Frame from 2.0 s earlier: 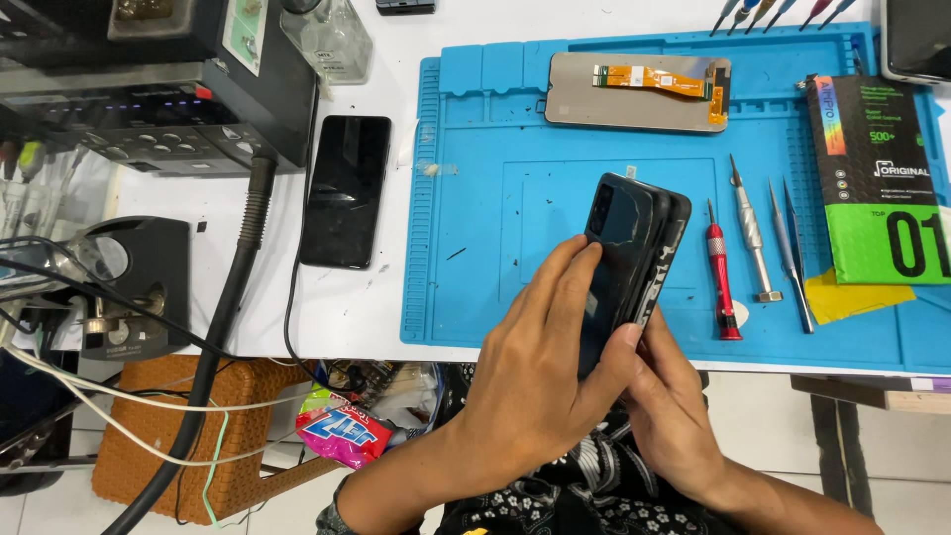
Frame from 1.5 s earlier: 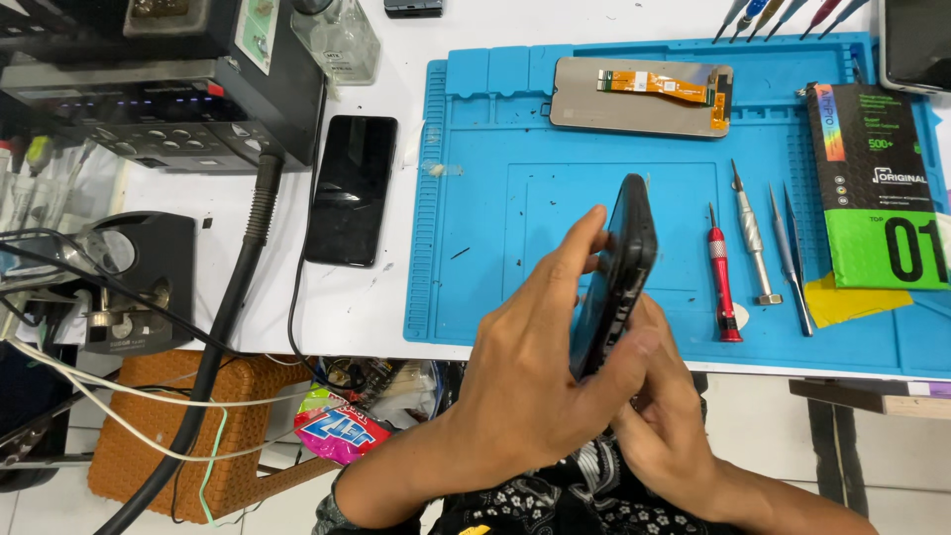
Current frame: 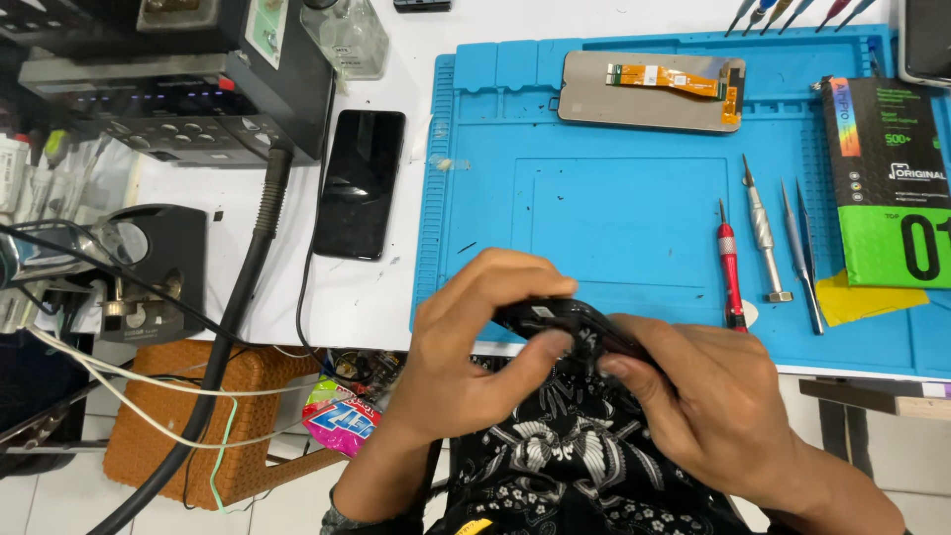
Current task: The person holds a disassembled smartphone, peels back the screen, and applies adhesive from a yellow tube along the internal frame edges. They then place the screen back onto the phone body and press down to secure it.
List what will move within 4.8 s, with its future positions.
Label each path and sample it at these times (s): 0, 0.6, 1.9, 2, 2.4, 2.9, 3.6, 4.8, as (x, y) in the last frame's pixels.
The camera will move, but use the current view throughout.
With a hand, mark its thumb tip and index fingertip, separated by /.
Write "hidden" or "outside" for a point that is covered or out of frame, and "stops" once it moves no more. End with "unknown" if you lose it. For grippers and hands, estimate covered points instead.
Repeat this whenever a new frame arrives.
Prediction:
black smartphone: (576, 325) (595, 353) (624, 343) (623, 341) (655, 298) (646, 279) (670, 269) (689, 257)
left hand: (565, 340)/(569, 297) (583, 366)/(586, 351) (533, 341)/(544, 328) (539, 341)/(545, 324) (589, 355)/(584, 298) (588, 322)/(599, 295) (614, 321)/(611, 284) (593, 323)/(597, 306)
right hand: (612, 372)/(613, 336) (605, 381)/(604, 339) (681, 347)/(705, 385) (681, 343)/(706, 382) (715, 296)/(692, 333) (639, 301)/(674, 250) (655, 298)/(684, 264) (724, 251)/(730, 240)

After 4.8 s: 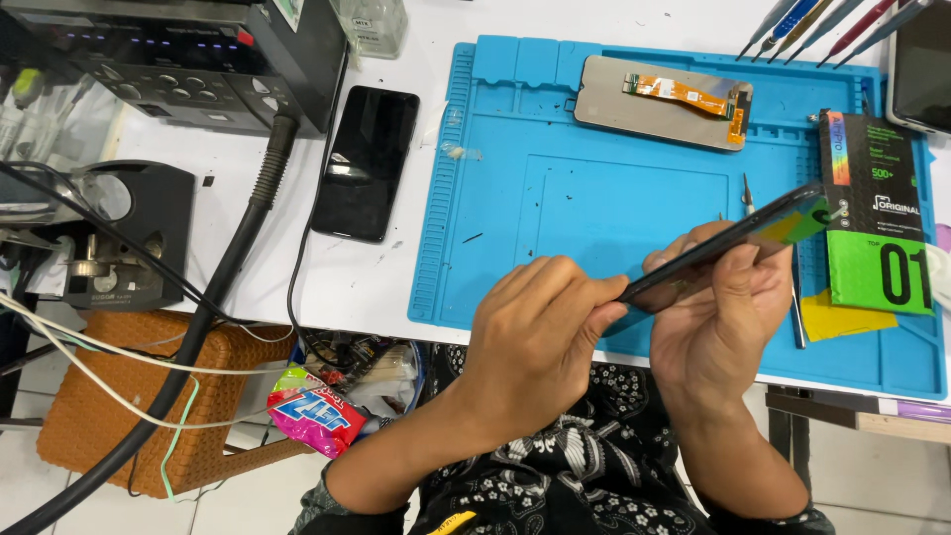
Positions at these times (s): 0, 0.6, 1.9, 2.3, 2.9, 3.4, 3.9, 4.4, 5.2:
black smartphone: (713, 256) (713, 252) (743, 258) (751, 261) (706, 242) (635, 291) (695, 299) (696, 295) (710, 298)
left hand: (621, 311)/(622, 297) (599, 315)/(605, 288) (613, 319)/(621, 300) (611, 310)/(610, 311) (617, 311)/(611, 278) (596, 301)/(617, 288) (642, 332)/(653, 294) (624, 314)/(658, 290) (649, 298)/(646, 330)
right hand: (744, 254)/(744, 246) (792, 239)/(753, 235) (795, 262)/(782, 250) (799, 273)/(783, 252) (785, 230)/(725, 247) (636, 323)/(645, 262) (721, 321)/(731, 293) (729, 316)/(730, 289) (698, 326)/(720, 297)

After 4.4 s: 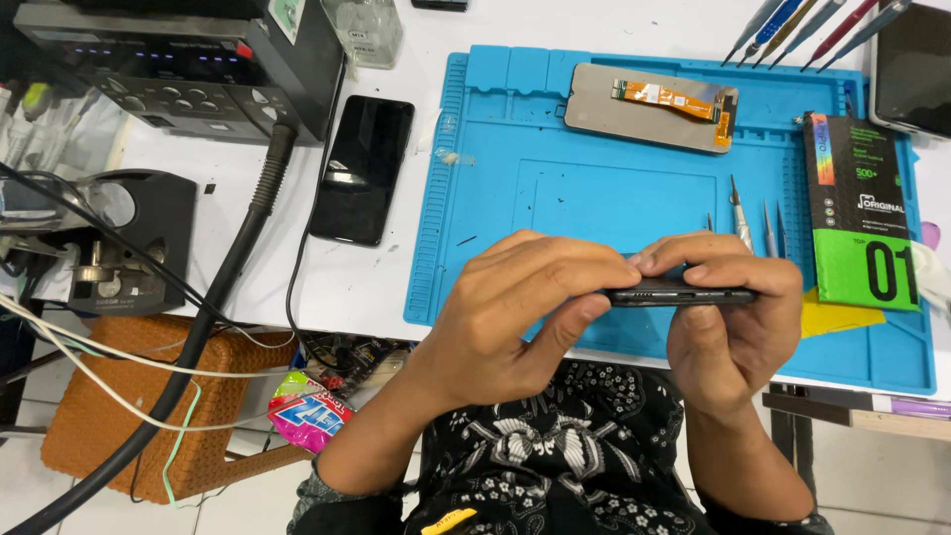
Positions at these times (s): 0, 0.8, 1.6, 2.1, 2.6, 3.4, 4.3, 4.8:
black smartphone: (672, 293) (684, 295) (670, 278) (669, 278) (668, 277) (667, 277) (675, 270) (654, 267)
left hand: (600, 311)/(634, 287) (624, 295)/(622, 325) (632, 316)/(639, 333) (638, 314)/(640, 331) (636, 312)/(630, 342) (632, 310)/(608, 358) (631, 302)/(629, 292) (628, 292)/(622, 292)
right hand: (705, 313)/(708, 287) (675, 322)/(698, 295) (668, 343)/(743, 247) (668, 343)/(743, 251) (672, 339)/(741, 252) (669, 337)/(735, 255) (668, 314)/(717, 260) (674, 296)/(687, 277)

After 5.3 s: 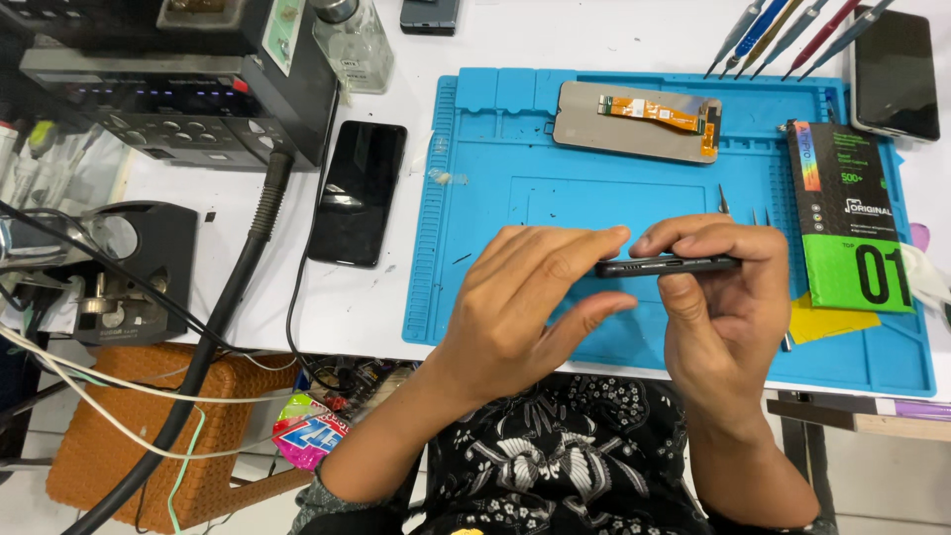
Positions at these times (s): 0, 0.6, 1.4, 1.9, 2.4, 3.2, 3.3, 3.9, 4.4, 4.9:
black smartphone: (667, 266) (661, 245) (613, 310) (609, 318) (616, 321) (625, 339) (627, 341) (637, 342) (634, 339) (609, 281)
left hand: (632, 313)/(621, 245) (624, 283)/(621, 243) (575, 325)/(571, 314) (574, 324)/(571, 314) (559, 349)/(546, 306) (557, 343)/(557, 317) (560, 346)/(559, 317) (567, 348)/(565, 310) (552, 340)/(555, 312) (554, 310)/(544, 275)
right hand: (674, 282)/(696, 263) (695, 262)/(727, 244) (612, 323)/(628, 298) (614, 325)/(624, 307) (678, 314)/(695, 299) (714, 329)/(733, 317) (716, 330)/(738, 321) (722, 337)/(746, 324) (728, 336)/(748, 324) (708, 294)/(712, 290)

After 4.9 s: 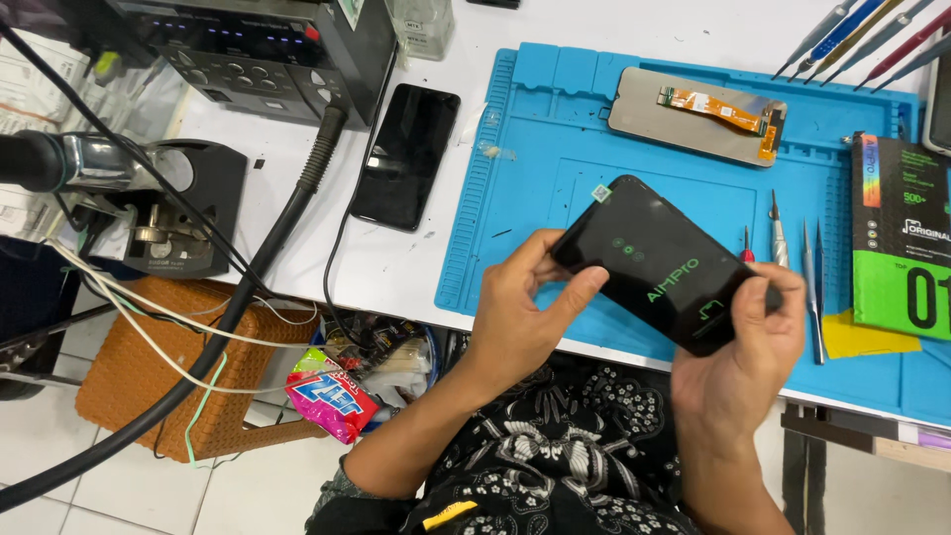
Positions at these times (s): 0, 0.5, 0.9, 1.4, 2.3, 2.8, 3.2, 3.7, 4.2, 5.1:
black smartphone: (658, 265) (634, 316) (631, 308) (633, 292) (675, 262) (680, 270) (680, 269) (677, 271) hidden hidden
left hand: (602, 285)/(594, 251) (599, 284)/(603, 261) (595, 268)/(603, 238) (598, 252)/(610, 217) (542, 239)/(546, 227) (620, 318)/(620, 253) (618, 320)/(618, 254) (628, 332)/(622, 252) stops
right hand: (759, 289)/(761, 286) (719, 332)/(596, 312) (694, 306)/(580, 303) (692, 289)/(581, 282) (732, 262)/(615, 257) (735, 269)/(640, 241) (737, 270)/(634, 247) (736, 265)/(644, 243) unknown

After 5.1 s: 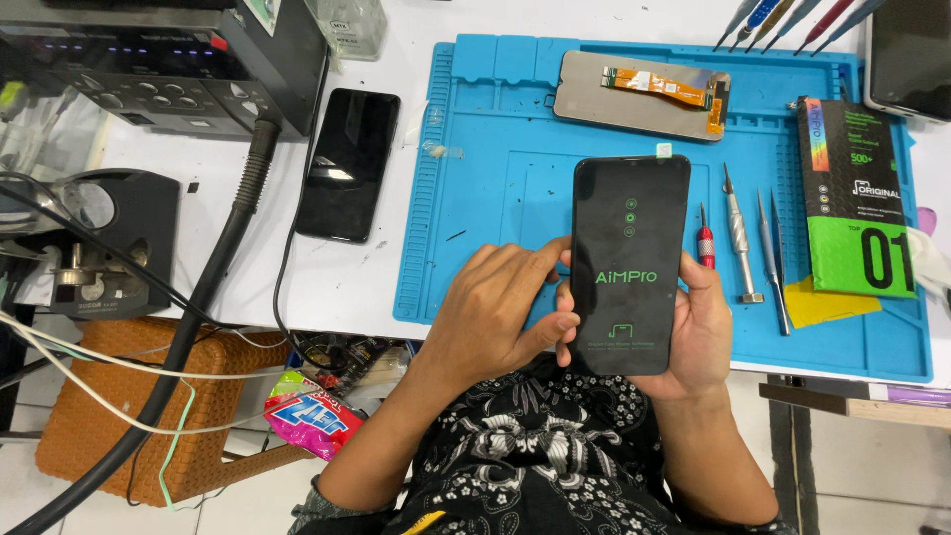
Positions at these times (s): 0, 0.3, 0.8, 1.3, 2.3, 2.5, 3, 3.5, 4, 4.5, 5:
black smartphone: hidden hidden hidden (614, 274) (620, 288) (620, 278) (625, 258) (634, 230) (577, 237) (556, 250) (550, 260)
left hand: (583, 334)/(572, 251) (582, 333)/(572, 250) (581, 333)/(569, 247) (578, 332)/(567, 248) (631, 330)/(584, 209) (630, 323)/(599, 215) (624, 357)/(594, 247) (645, 368)/(613, 217) (612, 360)/(592, 228) (581, 363)/(588, 227) (580, 363)/(589, 231)

